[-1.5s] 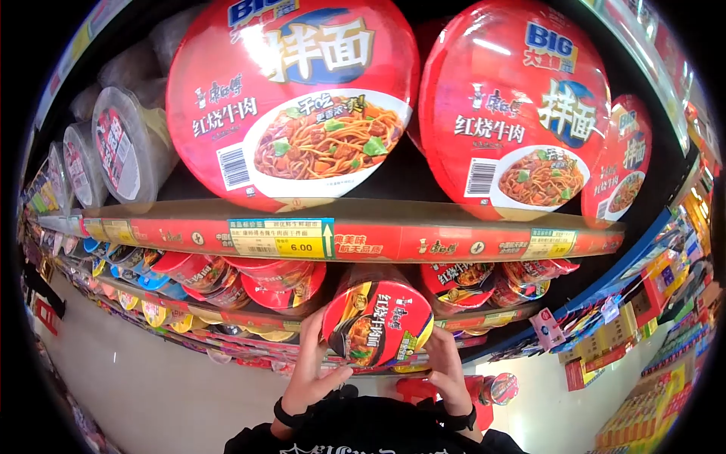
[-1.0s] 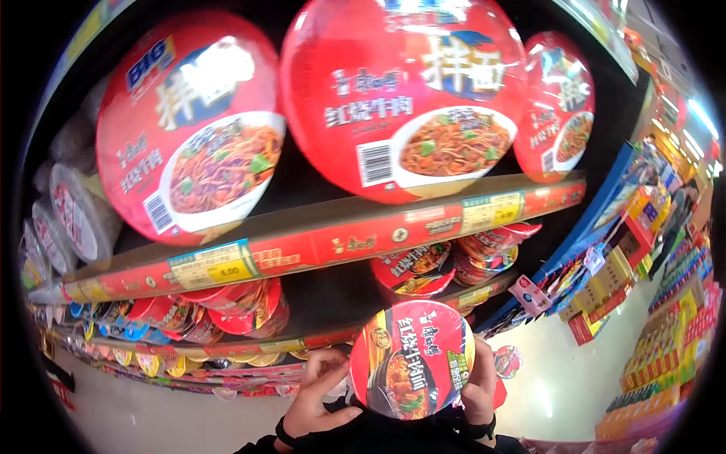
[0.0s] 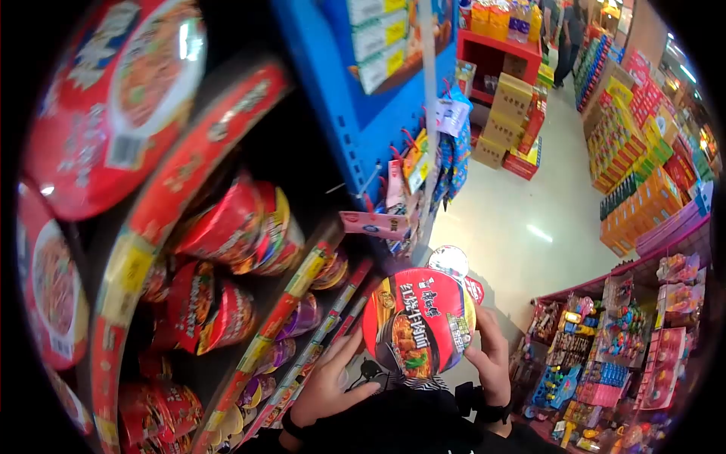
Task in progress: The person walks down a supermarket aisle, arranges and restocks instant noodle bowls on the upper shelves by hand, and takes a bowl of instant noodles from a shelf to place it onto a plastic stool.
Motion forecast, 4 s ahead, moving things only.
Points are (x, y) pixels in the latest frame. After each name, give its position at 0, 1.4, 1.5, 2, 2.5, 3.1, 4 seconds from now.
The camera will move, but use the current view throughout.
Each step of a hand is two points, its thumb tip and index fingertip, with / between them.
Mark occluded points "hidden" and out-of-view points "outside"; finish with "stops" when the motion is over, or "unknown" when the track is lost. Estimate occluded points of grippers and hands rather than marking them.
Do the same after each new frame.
red instant noodle bowl with black and yellow lid markings: (419, 321) (457, 254) stops
left hand: (379, 383)/(359, 325) (441, 255)/(427, 246) (443, 256)/(428, 241) (363, 317)/(348, 281) (263, 400)/(235, 379) (220, 435)/(194, 419) outside/(143, 444)
right hand: (462, 352)/(468, 304) (480, 255)/(488, 249) (486, 249)/(493, 240) (459, 238)/(447, 230) (322, 310)/(310, 304) (250, 370)/(239, 362) (165, 436)/(148, 393)

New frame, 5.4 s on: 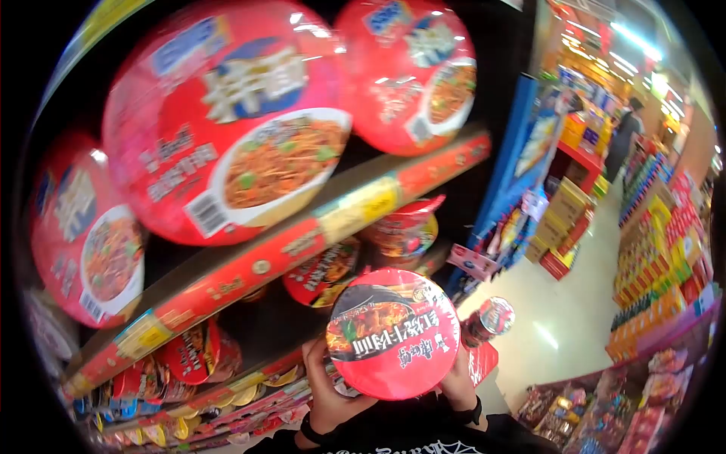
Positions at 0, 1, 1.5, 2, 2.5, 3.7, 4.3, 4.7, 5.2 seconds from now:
stacked pair of red braised beef noodle bowls: (392, 334) (532, 313) (529, 306) (509, 306) (505, 306) stops
left hand: (386, 386)/(329, 338) (513, 342)/(499, 298) (520, 323)/(510, 292) (505, 314)/(496, 297) (495, 319)/(486, 302) (376, 404)/(373, 404) (360, 449)/(355, 444) (362, 448)/(356, 445) outside
right hand: (419, 367)/(424, 326) (545, 344)/(552, 319) (554, 322)/(541, 314) (531, 313)/(522, 311) (519, 312)/(522, 308) (490, 372)/(493, 375) (478, 378)/(469, 374) (461, 371)/(455, 365) (457, 379)/(453, 375)

